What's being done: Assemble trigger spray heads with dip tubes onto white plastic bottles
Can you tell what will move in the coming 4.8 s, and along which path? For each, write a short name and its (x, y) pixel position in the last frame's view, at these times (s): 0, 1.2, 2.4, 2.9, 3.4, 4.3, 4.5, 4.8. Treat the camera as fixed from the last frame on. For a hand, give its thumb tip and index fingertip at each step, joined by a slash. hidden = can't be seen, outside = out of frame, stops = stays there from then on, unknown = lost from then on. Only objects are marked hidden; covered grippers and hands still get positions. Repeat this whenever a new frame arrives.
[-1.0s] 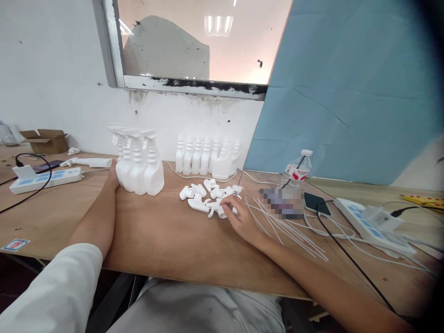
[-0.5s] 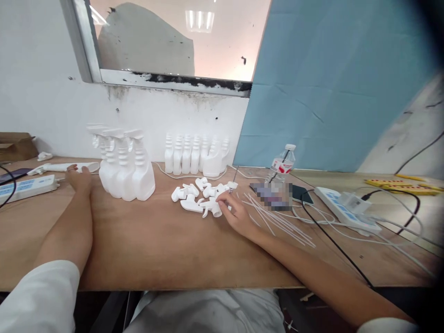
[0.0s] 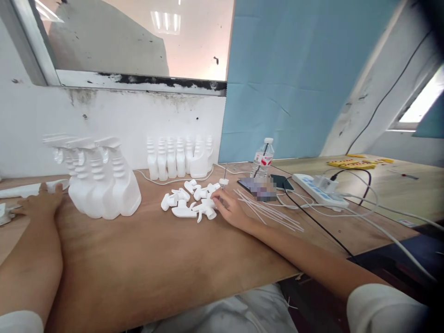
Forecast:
white plastic bottle: (33, 190) (62, 76) (220, 228) (205, 228) (174, 169) (183, 164) (184, 163) (188, 163)
white trigger spray head: hidden hidden (243, 161) (280, 189) (293, 155) (272, 160) (268, 157) (253, 168)
thin translucent dip tube: hidden hidden hidden hidden (243, 161) (236, 182) (258, 207) (271, 219)
metal rod tool with white collar: (223, 182) (217, 170) hidden (246, 158) (293, 139) (271, 158) (273, 157) (255, 161)
left hand: (67, 186)/(46, 187) (102, 130)/(52, 109) (192, 235)/(195, 215) unknown
right hand: (216, 199)/(213, 202) (210, 186)/(207, 189) (238, 174)/(223, 173) (246, 197)/(240, 184) (262, 161)/(268, 153) (251, 170)/(253, 161) (256, 165)/(256, 161) (246, 173)/(245, 169)

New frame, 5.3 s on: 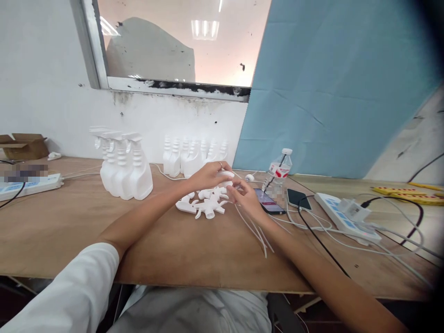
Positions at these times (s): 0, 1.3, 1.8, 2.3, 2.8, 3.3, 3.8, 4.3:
white trigger spray head: (226, 175) (223, 170) (199, 226) (184, 180) (189, 185) (198, 188) (193, 189) (193, 188)
thin translucent dip tube: (251, 222) (248, 199) (257, 221) hidden hidden hidden hidden hidden
metal rod tool with white collar: (249, 179) (249, 175) (252, 170) (218, 209) (219, 209) (215, 212) (217, 210) (217, 209)
left hand: (232, 178)/(231, 177) (234, 175)/(228, 173) (210, 211)/(211, 211) (193, 178)/(193, 175) (194, 176)/(196, 177) (201, 186)/(204, 187) (202, 183)/(202, 185) unknown
right hand: (228, 188)/(231, 188) (238, 181)/(240, 192) (241, 182)/(236, 181) (213, 216)/(222, 223) (215, 215)/(225, 224) (213, 215)/(224, 229) (215, 214)/(233, 224) (215, 212)/(235, 222)

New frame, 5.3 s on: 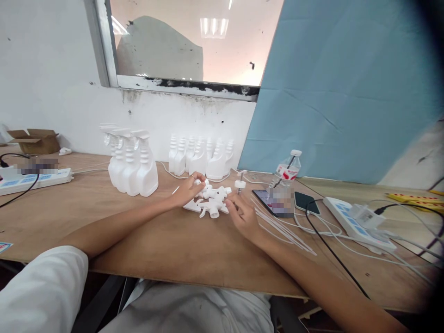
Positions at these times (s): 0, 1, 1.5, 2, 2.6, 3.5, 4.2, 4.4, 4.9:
white plastic bottle: (147, 176) (147, 176) (148, 177) (203, 263) (205, 262) (209, 265) (208, 273) (204, 273) (178, 193)
white trigger spray head: (141, 137) (150, 138) (155, 138) (220, 178) (234, 190) (236, 189) (237, 194) (239, 194) (266, 169)
metal rod tool with white collar: (240, 185) (230, 188) (230, 188) (234, 179) (237, 180) hidden (225, 181) (225, 179) (285, 169)
left hand: (205, 184)/(205, 183) (153, 132)/(149, 125) (151, 134)/(153, 130) (210, 169)/(200, 165) (227, 209)/(221, 198) (231, 228)/(221, 229) (229, 235)/(224, 237) (227, 230)/(219, 233) (202, 169)/(203, 176)
right hand: (228, 202)/(231, 211) (220, 205)/(220, 211) (220, 205)/(219, 210) (232, 207)/(217, 197) (231, 198)/(230, 196) (239, 202)/(230, 192) (243, 212)/(229, 200) (241, 212)/(229, 198) (255, 179)/(261, 172)

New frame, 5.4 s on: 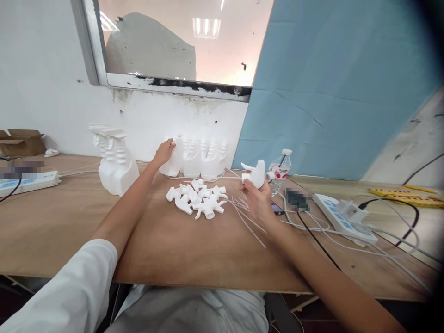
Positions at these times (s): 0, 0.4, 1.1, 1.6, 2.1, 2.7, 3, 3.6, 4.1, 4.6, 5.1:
white trigger spray head: (255, 174) (247, 177) (243, 178) (235, 180) (225, 185) (220, 187) (225, 188) (223, 188) (184, 209) (184, 199) (184, 201)
thin translucent dip tube: (225, 178) (217, 185) (197, 213) (255, 240) (256, 234) (248, 225) (260, 218) (270, 218) (263, 234) hidden hidden
metal rod tool with white collar: (275, 170) (261, 176) hidden hidden (243, 178) (236, 181) (232, 186) (242, 180) (239, 174) (211, 217) (211, 216)
left hand: (174, 144)/(176, 142) (172, 150)/(174, 145) (174, 160)/(170, 150) (193, 145)/(196, 142) (219, 185)/(223, 182) (222, 194)/(224, 185) (225, 196)/(225, 188) (226, 195)/(227, 187) (190, 191)/(190, 202) (192, 187)/(188, 195) (193, 191)/(190, 198)
right hand: (245, 180)/(250, 174) (238, 185)/(241, 178) (238, 185)/(237, 181) (234, 188)/(235, 184) (224, 195)/(226, 188) (222, 196)/(223, 201) (225, 196)/(225, 203) (231, 188)/(232, 193) (229, 191)/(230, 195) (210, 230)/(223, 239) (209, 228)/(231, 232)

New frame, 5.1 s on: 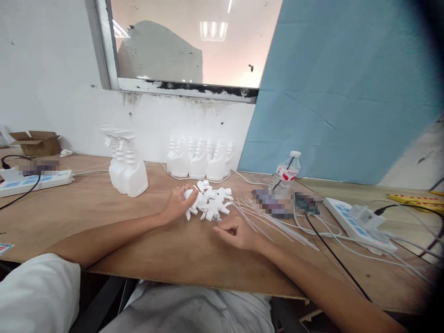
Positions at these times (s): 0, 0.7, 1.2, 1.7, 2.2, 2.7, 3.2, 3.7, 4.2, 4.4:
white plastic bottle: (137, 177) (137, 177) (137, 177) (137, 177) (137, 177) (137, 177) (137, 177) (137, 179) (141, 177) (155, 173)
white trigger spray head: (190, 201) (190, 204) (191, 208) (190, 206) (188, 196) (191, 200) (181, 193) (177, 194) stops
white trigger spray head: (126, 137) (126, 137) (126, 137) (126, 137) (126, 137) (126, 137) (126, 137) (122, 138) (134, 139) (174, 151)
metal rod tool with white collar: (216, 217) (215, 218) (215, 217) (216, 216) (229, 191) (230, 190) (227, 192) stops
left hand: (198, 192)/(195, 198) (200, 192)/(195, 199) (199, 193)/(198, 201) (196, 188)/(196, 197) (194, 190)/(193, 190) (197, 206)/(198, 202) (185, 190)/(186, 187) (142, 164)/(127, 157) (147, 170)/(134, 161) (160, 179)/(152, 169)
right hand: (214, 229)/(236, 233) (216, 228)/(237, 234) (214, 230)/(232, 238) (214, 225)/(231, 235) (217, 212)/(219, 217) (217, 211)/(216, 211) (216, 214)/(214, 212) stops

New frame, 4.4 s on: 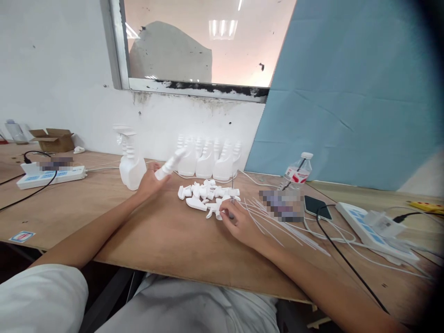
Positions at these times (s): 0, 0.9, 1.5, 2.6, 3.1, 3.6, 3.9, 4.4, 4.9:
white plastic bottle: (164, 171) (202, 201) (197, 205) (154, 184) (225, 167) (235, 170) stops
white trigger spray head: (182, 150) (230, 219) (237, 216) (249, 207) (279, 183) (282, 182) (277, 187) (223, 206) (214, 220)
thin translucent dip tube: hidden hidden hidden (222, 182) (261, 162) (263, 160) (266, 155) hidden hidden
metal rod tool with white collar: (233, 192) (234, 193) (235, 193) (264, 184) (284, 179) (302, 174) (314, 176) (236, 190) (226, 199)
left hand: (168, 177)/(160, 167) (193, 207)/(197, 192) (187, 214)/(188, 194) (161, 168)/(167, 182) (226, 171)/(217, 161) (237, 177)/(228, 169) (241, 181)/(240, 178) (216, 206)/(224, 209) (214, 206)/(214, 215)
right hand: (224, 213)/(221, 215) (223, 217)/(222, 209) (223, 216)/(228, 214) (239, 205)/(243, 197) (266, 182)/(275, 180) (270, 181)/(279, 179) (267, 186)/(280, 181) (230, 212)/(223, 199) (229, 217)/(220, 213)

